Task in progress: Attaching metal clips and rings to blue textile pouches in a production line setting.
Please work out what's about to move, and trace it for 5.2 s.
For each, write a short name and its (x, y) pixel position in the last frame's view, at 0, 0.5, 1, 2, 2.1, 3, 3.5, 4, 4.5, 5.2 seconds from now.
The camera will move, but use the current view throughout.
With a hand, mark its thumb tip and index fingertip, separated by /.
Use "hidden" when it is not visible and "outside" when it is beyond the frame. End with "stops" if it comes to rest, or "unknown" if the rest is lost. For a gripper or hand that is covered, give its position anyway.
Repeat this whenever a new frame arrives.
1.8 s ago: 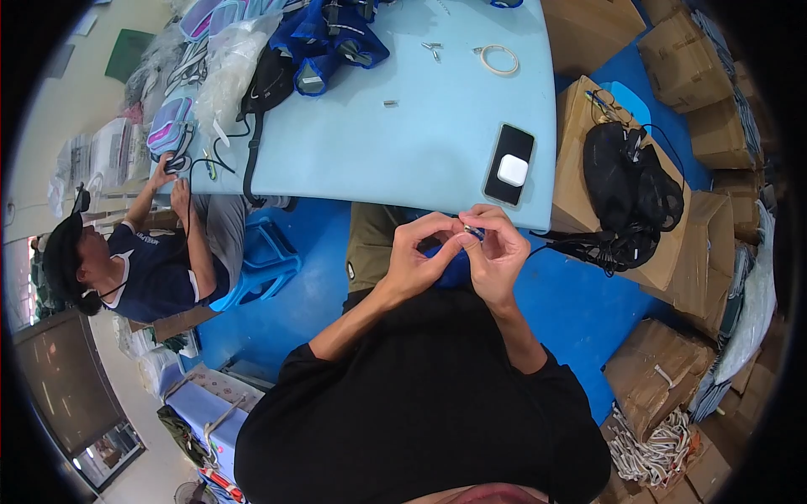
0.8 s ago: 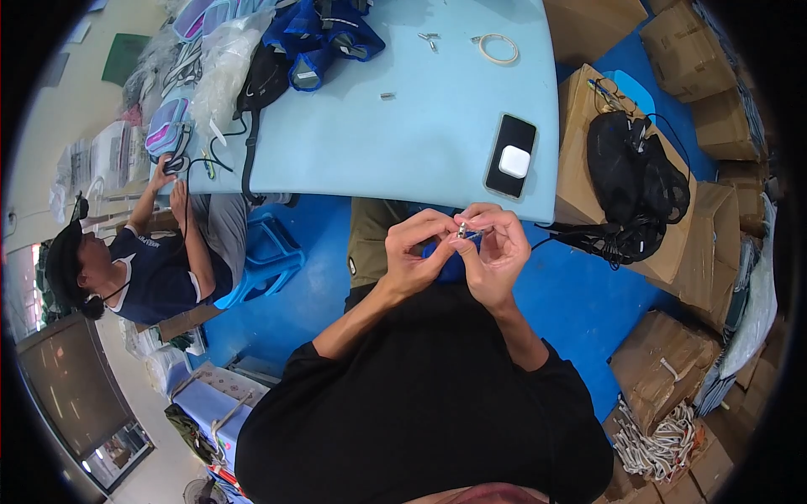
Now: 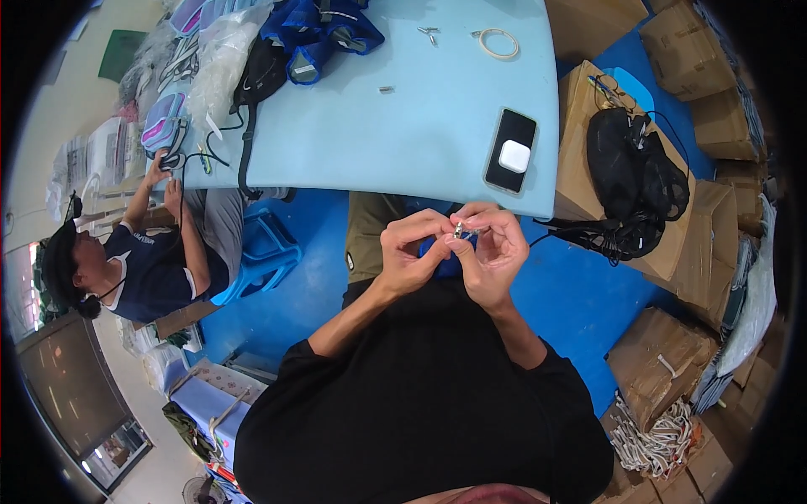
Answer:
blue mesh drawstring pouch: (446, 257) (445, 259) (446, 255) (455, 252) (456, 252) (452, 253) (453, 249) (446, 254) (446, 255) (457, 230)
small metal cord stopper: (459, 229) (464, 227) (456, 219) (467, 211) (467, 211) (457, 213) (450, 211) (432, 196) (430, 202) (472, 143)
left hand: (455, 237)/(456, 235) (435, 218)/(438, 215) (440, 213)/(448, 211) (458, 224)/(462, 211) (458, 225)/(462, 212) (456, 218)/(458, 212) (440, 204)/(447, 200) (415, 181)/(422, 182) (419, 190)/(424, 190) (424, 203)/(427, 179)
right hand: (446, 239)/(468, 221) (454, 231)/(472, 220) (448, 224)/(466, 213) (459, 219)/(475, 204) (460, 220)/(476, 204) (456, 222)/(464, 210) (461, 238)/(475, 205) (454, 231)/(455, 221) (447, 213)/(436, 209) (470, 155)/(465, 134)

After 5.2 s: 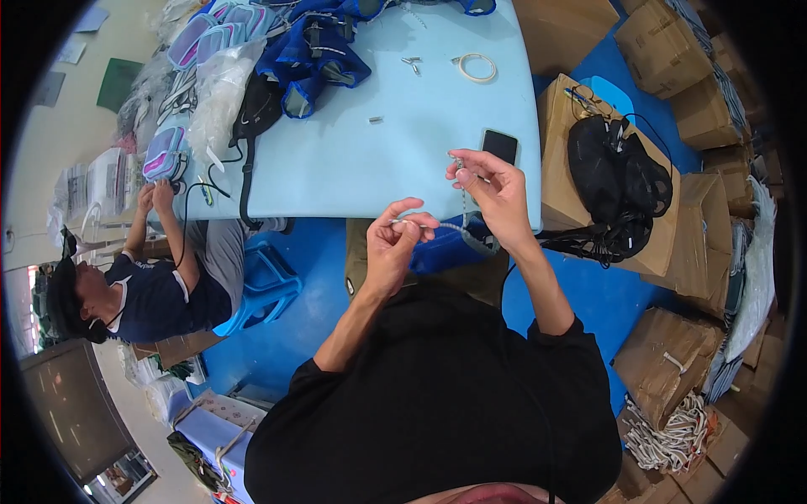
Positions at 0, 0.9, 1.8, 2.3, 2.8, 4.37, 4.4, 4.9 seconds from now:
blue mesh drawstring pouch: (449, 246) (440, 250) (429, 252) (434, 252) stops
small metal cord stopper: (456, 164) (446, 206) (446, 224) (457, 221) (457, 214) (456, 231) (456, 231) (452, 241)
left hand: (416, 223)/(418, 201) (442, 221)/(440, 212) (440, 234)/(436, 228) (449, 236)/(444, 231) (453, 235)/(449, 230) (447, 237)/(454, 216) (447, 239)/(455, 217) (447, 252)/(459, 238)
right hand: (455, 175)/(449, 156) (443, 211)/(437, 191) (445, 224)/(436, 211) (454, 223)/(448, 206) (455, 219)/(449, 200) (455, 241)/(453, 222) (455, 243)/(453, 224) (452, 252)/(468, 243)

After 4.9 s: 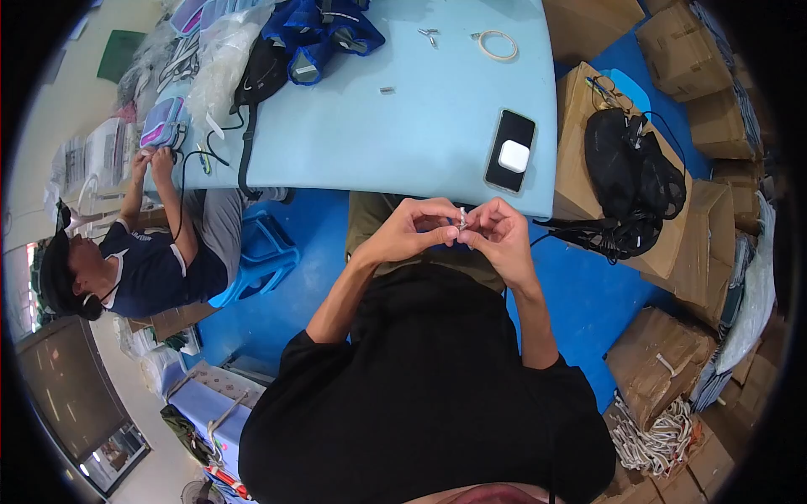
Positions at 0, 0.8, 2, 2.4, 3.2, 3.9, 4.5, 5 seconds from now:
small metal cord stopper: (462, 223) (454, 214) (452, 220) (449, 218) (449, 216) (444, 220) (447, 222) (451, 228)
left hand: (455, 234)/(468, 220) (451, 223)/(458, 210) (446, 221)/(460, 208) (442, 218)/(454, 206) (444, 217)/(451, 205) (445, 224)/(449, 212) (439, 222)/(448, 209) (443, 227)/(454, 214)
right hand: (461, 234)/(478, 227) (458, 225)/(462, 217) (468, 221)/(469, 217) (465, 221)/(463, 217) (457, 219)/(462, 217) (457, 225)/(459, 224) (457, 226)/(477, 203) (460, 231)/(484, 199)

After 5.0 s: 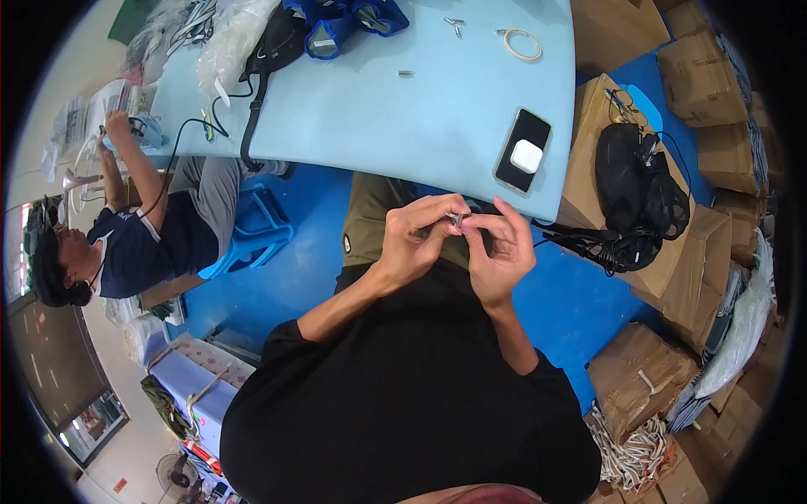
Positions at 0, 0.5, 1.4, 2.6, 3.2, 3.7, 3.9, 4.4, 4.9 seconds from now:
blue mesh drawstring pouch: (441, 224) (440, 213) (381, 237) (390, 231) (395, 233) (396, 231) (398, 229) (401, 230) (405, 229)
small metal cord stopper: (458, 220) (455, 212) (386, 254) (394, 250) (396, 256) (400, 254) (403, 257) (398, 253) (403, 247)
left hand: (449, 219)/(462, 207) (452, 215)/(459, 203) (376, 252)/(385, 241) (390, 251)/(397, 237) (392, 257)/(401, 246) (393, 256)/(403, 245) (400, 257)/(403, 248) (397, 255)/(400, 242) (404, 249)/(403, 237)
right hand: (466, 224)/(495, 195) (461, 221)/(474, 200) (397, 251)/(423, 231) (400, 253)/(395, 254) (400, 262)/(401, 262) (407, 260)/(410, 247) (410, 258)/(423, 255) (410, 251)/(428, 274) (409, 253)/(419, 246)

